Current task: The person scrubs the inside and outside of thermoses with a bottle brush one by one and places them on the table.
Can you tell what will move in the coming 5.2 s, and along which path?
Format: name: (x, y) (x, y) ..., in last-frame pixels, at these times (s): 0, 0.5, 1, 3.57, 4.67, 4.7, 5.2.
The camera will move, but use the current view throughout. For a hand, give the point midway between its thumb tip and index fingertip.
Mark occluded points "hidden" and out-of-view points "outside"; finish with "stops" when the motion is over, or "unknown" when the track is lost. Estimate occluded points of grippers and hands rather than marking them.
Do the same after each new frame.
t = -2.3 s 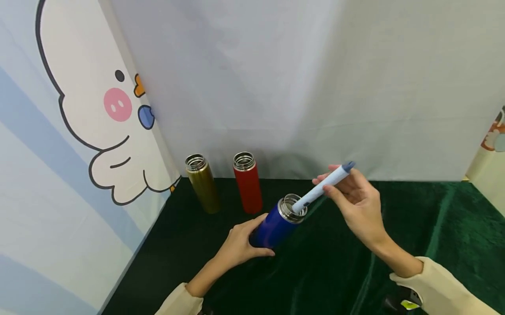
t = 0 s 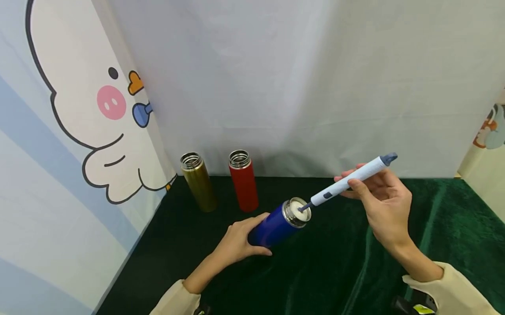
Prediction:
sponge bottle brush with light blue handle: (323, 196) (310, 201) (311, 207) hidden (355, 185) (357, 185) (364, 180)
right hand: (341, 174) (313, 186) (312, 196) unknown

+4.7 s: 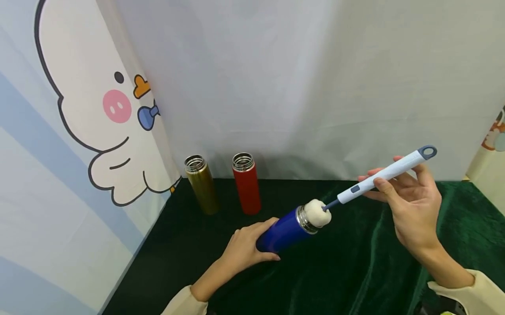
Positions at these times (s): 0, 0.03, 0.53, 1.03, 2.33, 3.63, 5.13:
sponge bottle brush with light blue handle: (360, 188) (361, 188) (369, 183) (401, 166) (371, 184) (366, 182) (340, 204)
right hand: (372, 168) (374, 167) (377, 165) (414, 147) (393, 163) (385, 166) (359, 198)

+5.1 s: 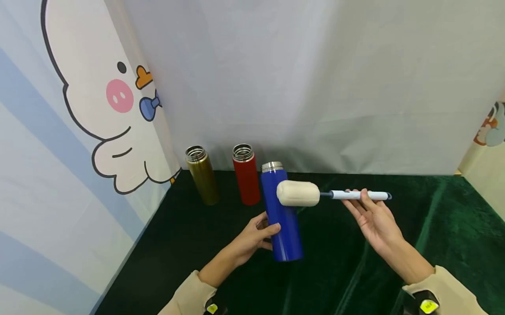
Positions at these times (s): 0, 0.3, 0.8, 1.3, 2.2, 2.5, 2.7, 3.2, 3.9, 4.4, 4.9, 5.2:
blue thermos: (281, 214) (274, 201) (284, 209) (291, 226) (279, 204) (287, 216) (290, 225) (284, 220) (290, 224) (282, 217) (284, 212) (290, 228)
sponge bottle brush with light blue handle: (336, 194) (340, 223) (339, 216) (332, 181) (341, 226) (337, 222) (336, 199) (331, 208) (336, 203) (332, 214) (336, 223) (333, 187)
left hand: (276, 213) (273, 203) (280, 210) (283, 222) (271, 201) (279, 208) (282, 214) (278, 211) (280, 212) (275, 209) (276, 206) (281, 215)
right hand: (354, 189) (353, 204) (348, 192) (345, 178) (347, 209) (344, 203) (348, 189) (345, 199) (346, 190) (342, 202) (343, 202) (346, 184)

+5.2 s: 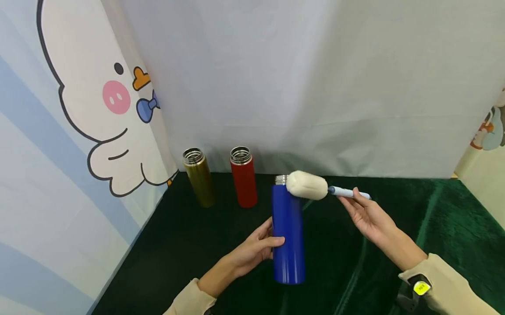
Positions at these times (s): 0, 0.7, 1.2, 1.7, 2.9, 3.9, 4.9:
blue thermos: (288, 231) (280, 213) (285, 221) (289, 230) (290, 227) (289, 224) (282, 210)
sponge bottle brush with light blue handle: (331, 190) (335, 227) (336, 226) (334, 197) (331, 186) (331, 198) (343, 226)
left hand: (278, 218) (273, 208) (277, 213) (279, 218) (280, 217) (277, 213) (275, 206)
right hand: (344, 187) (342, 207) (342, 201) (346, 191) (344, 182) (343, 187) (348, 207)

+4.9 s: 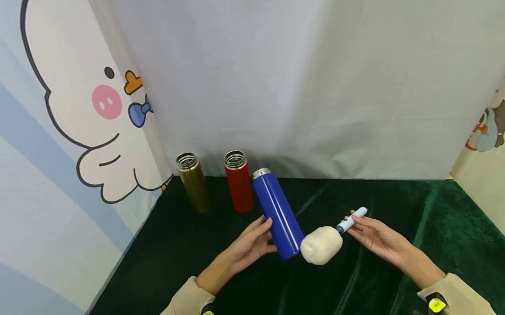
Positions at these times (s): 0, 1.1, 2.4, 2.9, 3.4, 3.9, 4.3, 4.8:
blue thermos: (278, 214) (283, 219) (278, 217) (290, 235) (278, 221) (281, 226) (291, 236) (285, 224)
sponge bottle brush with light blue handle: (339, 230) (332, 223) (333, 233) (330, 200) (331, 229) (330, 226) (329, 189) (333, 224)
left hand: (270, 211) (275, 214) (270, 212) (279, 222) (271, 213) (274, 217) (279, 223) (274, 213)
right hand: (344, 211) (337, 207) (335, 214) (335, 190) (334, 213) (335, 208) (337, 187) (336, 211)

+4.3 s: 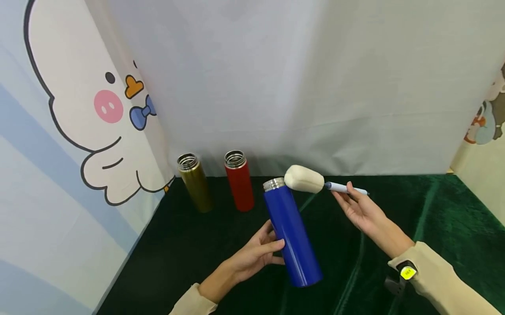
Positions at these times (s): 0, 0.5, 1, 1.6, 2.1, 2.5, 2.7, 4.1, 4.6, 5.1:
blue thermos: (291, 233) (285, 221) (291, 226) (282, 216) (286, 214) (294, 229) (291, 231) (286, 221) (285, 218) (286, 227)
sponge bottle brush with light blue handle: (328, 186) (333, 220) (331, 210) (331, 221) (334, 232) (333, 192) (332, 193) (332, 212) (340, 226) (324, 189)
left hand: (279, 220) (275, 210) (282, 216) (275, 211) (279, 211) (286, 225) (284, 222) (279, 216) (280, 214) (281, 218)
right hand: (337, 183) (336, 208) (333, 195) (339, 209) (335, 209) (337, 184) (336, 190) (337, 203) (336, 206) (333, 189)

